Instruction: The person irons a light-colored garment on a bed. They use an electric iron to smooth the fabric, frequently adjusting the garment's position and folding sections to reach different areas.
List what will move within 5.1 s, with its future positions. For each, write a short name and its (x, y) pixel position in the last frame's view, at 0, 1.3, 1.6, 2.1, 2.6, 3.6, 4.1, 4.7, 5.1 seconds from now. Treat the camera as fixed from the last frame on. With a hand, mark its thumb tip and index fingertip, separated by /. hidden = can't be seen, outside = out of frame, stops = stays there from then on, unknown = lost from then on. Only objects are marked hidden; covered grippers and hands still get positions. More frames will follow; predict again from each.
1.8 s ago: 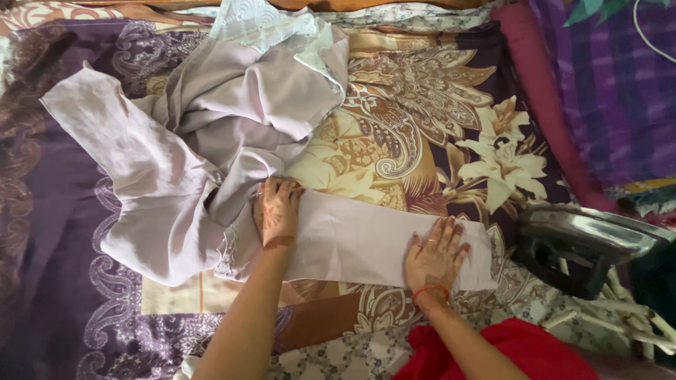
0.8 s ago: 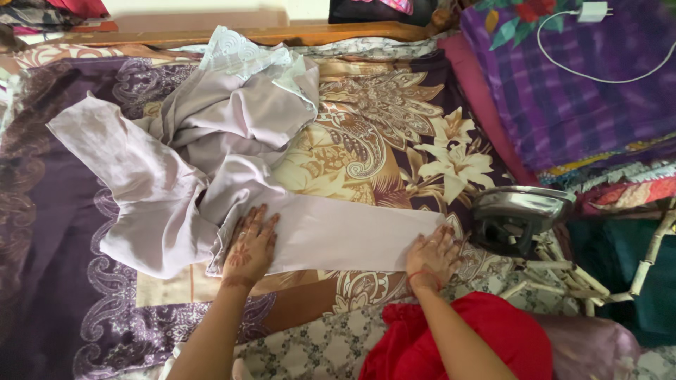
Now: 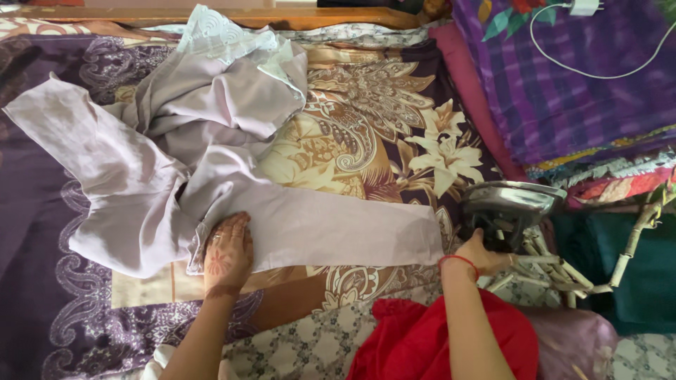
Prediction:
chrome electric iron with black handle: (509, 211) (285, 241) (290, 214) (289, 233) (285, 247) (311, 211) (303, 239) (364, 232) (325, 207)
left hand: (247, 231)/(248, 216) (225, 245)/(221, 229) (229, 244)/(224, 231) (223, 245)/(218, 231) (226, 244)/(219, 229) (240, 235)/(225, 228) (240, 237)/(225, 228) (244, 236)/(251, 224) (257, 233)/(266, 220)
right hand: (482, 230)/(517, 255) (286, 251)/(297, 234) (283, 200)/(298, 187) (289, 221)/(305, 210) (290, 247)/(295, 230) (309, 196)/(320, 184) (304, 235)/(312, 219) (366, 213)/(375, 207) (326, 191)/(335, 185)

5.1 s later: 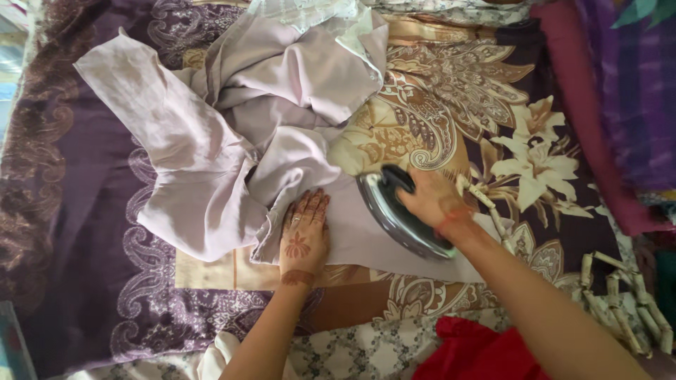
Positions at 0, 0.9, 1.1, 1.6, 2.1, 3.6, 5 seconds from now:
chrome electric iron with black handle: (404, 213) (387, 219) (389, 232) (376, 212) (372, 221) (420, 235) (421, 269)
left hand: (317, 226)/(327, 212) (307, 227)/(318, 208) (306, 227)/(317, 207) (302, 228)/(314, 204) (295, 222)/(306, 195) (326, 229)/(330, 204) (322, 255)/(314, 263)
right hand: (398, 190)/(408, 184) (380, 197)/(391, 192) (384, 208)/(396, 203) (370, 184)/(382, 181) (361, 202)/(367, 190) (421, 221)/(421, 213) (412, 255)/(414, 236)

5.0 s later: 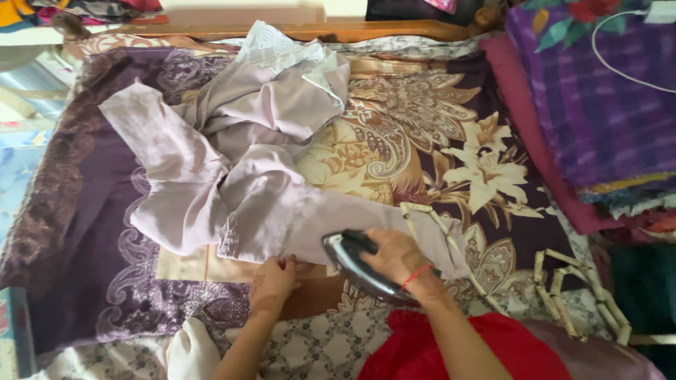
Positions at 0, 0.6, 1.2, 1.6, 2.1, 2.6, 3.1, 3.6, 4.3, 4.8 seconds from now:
light lilac garment with lace trim: (254, 171) (253, 168) (247, 171) (243, 172) (233, 168) (234, 171) (242, 175) (244, 167) (242, 167) (238, 165)
chrome electric iron with black handle: (370, 266) (449, 200) (438, 213) (399, 225) (359, 234) (352, 252) (352, 237) (362, 266) (350, 260) (338, 234)
left hand: (291, 260)/(287, 270) (273, 216)/(273, 214) (243, 207)/(255, 207) (232, 205)/(228, 200) (209, 205)/(207, 198) (221, 208)/(210, 206) (213, 212)/(220, 211) (259, 190)/(270, 191) (259, 206)/(247, 191) (292, 213)/(292, 199)
right hand: (360, 253)/(365, 237) (457, 186)/(469, 191) (446, 194)/(452, 197) (398, 212)/(400, 203) (350, 218)/(346, 204) (343, 247)/(347, 240) (334, 226)/(337, 217) (356, 271)/(355, 257) (340, 253)/(341, 244) (328, 221)/(337, 211)

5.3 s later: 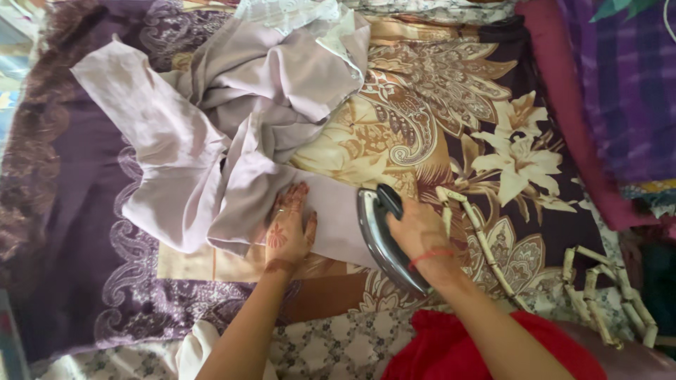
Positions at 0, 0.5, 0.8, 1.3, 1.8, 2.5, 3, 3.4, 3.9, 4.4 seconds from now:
light lilac garment with lace trim: (245, 146) (246, 148) (249, 145) (246, 144) (261, 147) (264, 144) (264, 144) (255, 147) (252, 142) (250, 152)
chrome electric iron with black handle: (391, 236) (390, 221) (382, 255) (415, 211) (452, 231) (652, 153) (570, 162) (569, 174) (561, 216) (563, 223)
left hand: (315, 214)/(315, 191) (317, 215)/(317, 191) (316, 215)/(316, 191) (311, 216)/(309, 194) (315, 227)/(307, 208) (516, 285)/(520, 265) (494, 294)/(508, 278) (392, 238)/(400, 199) (339, 249)/(352, 234) (358, 243)/(368, 228)
right hand: (390, 214)/(396, 206) (387, 193)/(397, 191) (381, 245)/(392, 232) (412, 178)/(422, 181) (434, 193)/(447, 194) (628, 153)/(634, 165) (576, 162)/(581, 175) (573, 175)/(575, 184) (553, 232)/(561, 248) (503, 248)/(524, 254)

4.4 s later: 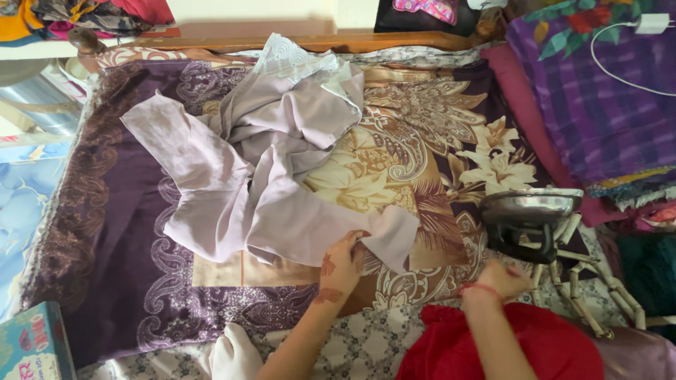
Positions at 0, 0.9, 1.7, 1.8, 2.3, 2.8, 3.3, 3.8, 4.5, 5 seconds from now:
light lilac garment with lace trim: (272, 174) (275, 183) (287, 170) (297, 180) (297, 169) (302, 174) stops
chrome electric iron with black handle: (528, 220) (528, 220) (528, 220) (528, 220) (528, 220) (528, 220) (528, 220) (528, 220) (528, 216) (522, 186)
left hand: (360, 247)/(368, 234) (288, 247)/(290, 255) (281, 109)/(274, 113) (309, 140)/(307, 134) (338, 239)/(339, 240) (363, 253)/(363, 261) (375, 265)/(373, 273) (396, 276)/(391, 271) (333, 240)/(324, 238) (328, 213)/(296, 217)
right hand: (489, 254)/(507, 258) (380, 272)/(378, 255) (416, 279)/(419, 270) (425, 280)/(432, 271) (432, 261)/(430, 255) (461, 261)/(461, 257) (463, 263)/(474, 261) (470, 279)/(474, 266) (505, 256)/(515, 251) (526, 216)/(558, 220)

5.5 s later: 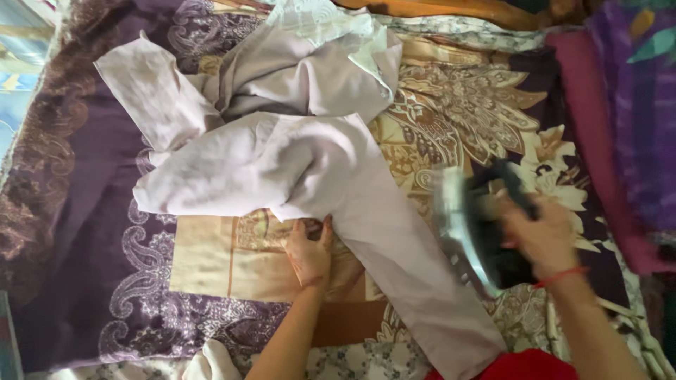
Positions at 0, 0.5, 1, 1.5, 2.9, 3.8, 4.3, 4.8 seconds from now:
light lilac garment with lace trim: (306, 158) (304, 161) (303, 163) (298, 159) (301, 165) (309, 169) (311, 173) (305, 173)
chrome electric iron with black handle: (484, 227) (386, 243) (373, 234) (373, 270) (403, 258) (492, 298) (480, 314) (409, 282)
left hand: (331, 220)/(318, 227) (325, 215)/(318, 226) (315, 217)/(307, 216) (313, 215)/(303, 217) (309, 215)/(301, 220) (380, 306)/(390, 293) (382, 310)/(390, 301) (385, 322)/(390, 312)
right hand: (501, 206)/(508, 214) (386, 224)/(407, 221) (374, 211)/(392, 209) (377, 246)/(393, 237) (384, 233)/(396, 218) (456, 252)/(469, 240) (441, 272)/(447, 261) (386, 248)/(398, 238)

